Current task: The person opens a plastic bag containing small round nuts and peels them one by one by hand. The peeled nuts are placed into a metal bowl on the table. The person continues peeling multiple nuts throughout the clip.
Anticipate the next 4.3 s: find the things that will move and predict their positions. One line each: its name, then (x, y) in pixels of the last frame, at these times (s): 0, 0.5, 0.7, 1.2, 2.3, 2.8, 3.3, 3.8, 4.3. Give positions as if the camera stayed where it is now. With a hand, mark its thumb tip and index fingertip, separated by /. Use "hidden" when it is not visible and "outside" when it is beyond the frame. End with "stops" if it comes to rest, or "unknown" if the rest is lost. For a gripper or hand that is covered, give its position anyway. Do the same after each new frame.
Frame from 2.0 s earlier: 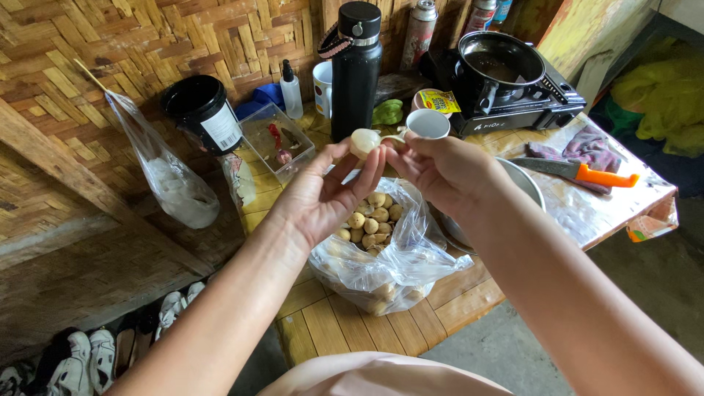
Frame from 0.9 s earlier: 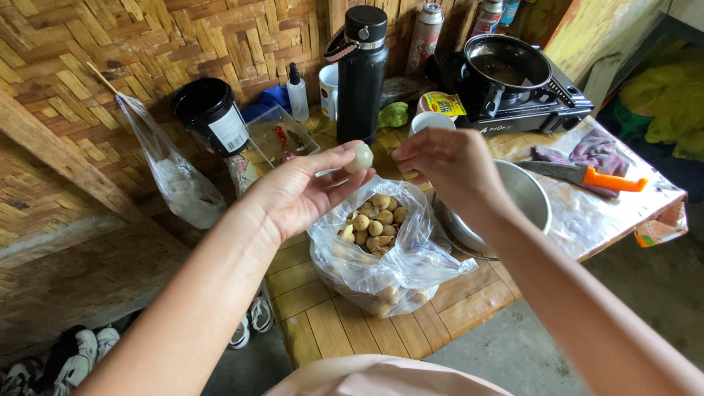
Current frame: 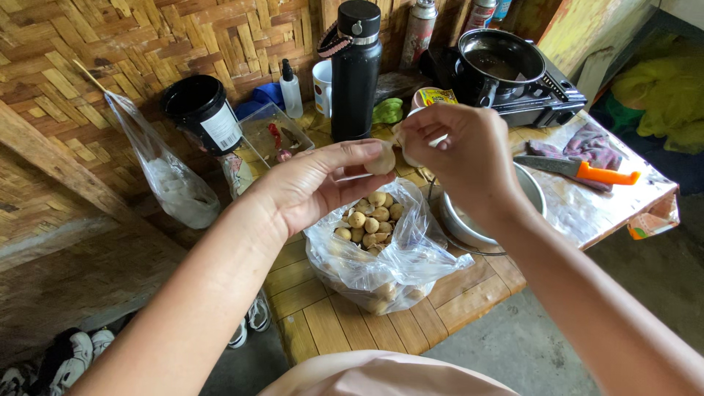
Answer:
small round pale fruit: (380, 157) (364, 162) (349, 165) (366, 160) (346, 160) (352, 171) (364, 158) (375, 152) (372, 154)
left hand: (371, 148)/(380, 146) (351, 155)/(360, 154) (341, 158)/(349, 158) (359, 155)/(360, 149) (334, 153)/(343, 152) (348, 169)/(351, 154) (374, 165)/(368, 141) (374, 162)/(378, 134) (368, 146)/(370, 136)
right hand: (409, 139)/(405, 131) (403, 178)/(384, 162) (410, 168)/(408, 163) (380, 157)/(378, 144) (411, 149)/(409, 148) (405, 203)/(392, 178) (384, 154)/(379, 141) (404, 138)/(395, 145) (406, 140)/(396, 150)

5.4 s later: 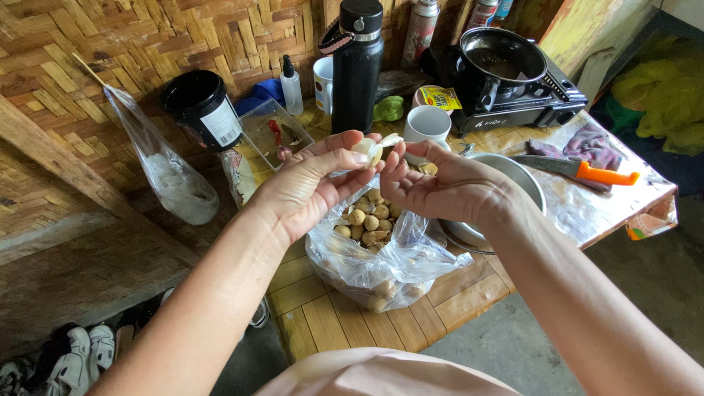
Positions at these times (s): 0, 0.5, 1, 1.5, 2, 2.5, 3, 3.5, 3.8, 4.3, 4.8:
small round pale fruit: (367, 152) (363, 161) (368, 157) (368, 156) (367, 157) (360, 156) (344, 159) (354, 157) (365, 156) (365, 155) (362, 162)
left hand: (359, 157)/(359, 139) (355, 152)/(363, 143) (359, 158)/(367, 146) (356, 149)/(362, 145) (361, 142)/(367, 141) (358, 139)/(362, 138) (336, 146)/(340, 150) (344, 144)/(354, 138) (358, 141)/(366, 138) (361, 134)/(364, 138) (364, 150)/(361, 143)
right hand: (408, 141)/(396, 148) (416, 128)/(395, 155) (398, 150)/(392, 150) (407, 139)/(394, 146) (382, 150)/(381, 143) (381, 152)/(380, 141) (397, 152)/(397, 148) (376, 155)/(374, 144) (378, 152)/(375, 135) (380, 158)/(380, 148) (384, 163)/(382, 150)

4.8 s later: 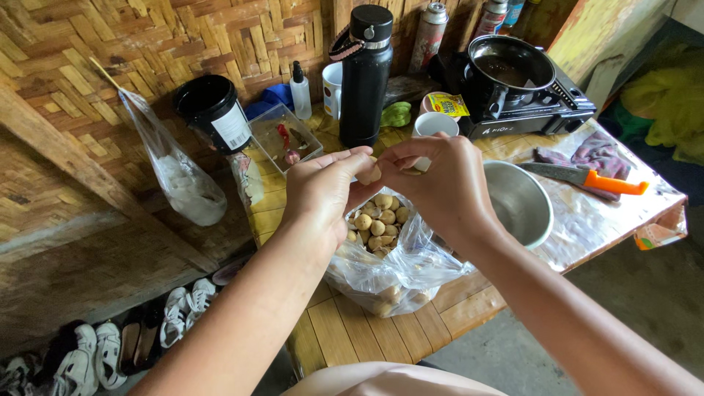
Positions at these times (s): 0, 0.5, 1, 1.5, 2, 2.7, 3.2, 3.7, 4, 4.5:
small round pale fruit: (368, 171) (376, 172) (374, 171) (379, 178) (372, 179) (371, 177) (372, 178) (371, 163) (383, 163) (375, 165)
left hand: (371, 159)/(368, 151) (368, 156)/(374, 154) (371, 154)/(374, 155) (379, 164)/(384, 163) (366, 176)/(374, 165) (368, 167)/(372, 165) (360, 166)/(370, 166) (363, 155)/(370, 156) (367, 157)/(383, 154) (362, 161)/(373, 160)
right hand: (391, 172)/(389, 159) (409, 158)/(397, 165) (398, 170)/(393, 161) (413, 155)/(405, 165) (397, 185)/(386, 176) (386, 181)/(384, 166) (403, 182)/(403, 171) (387, 163)/(385, 154) (403, 148)/(398, 150) (400, 194)/(391, 175)

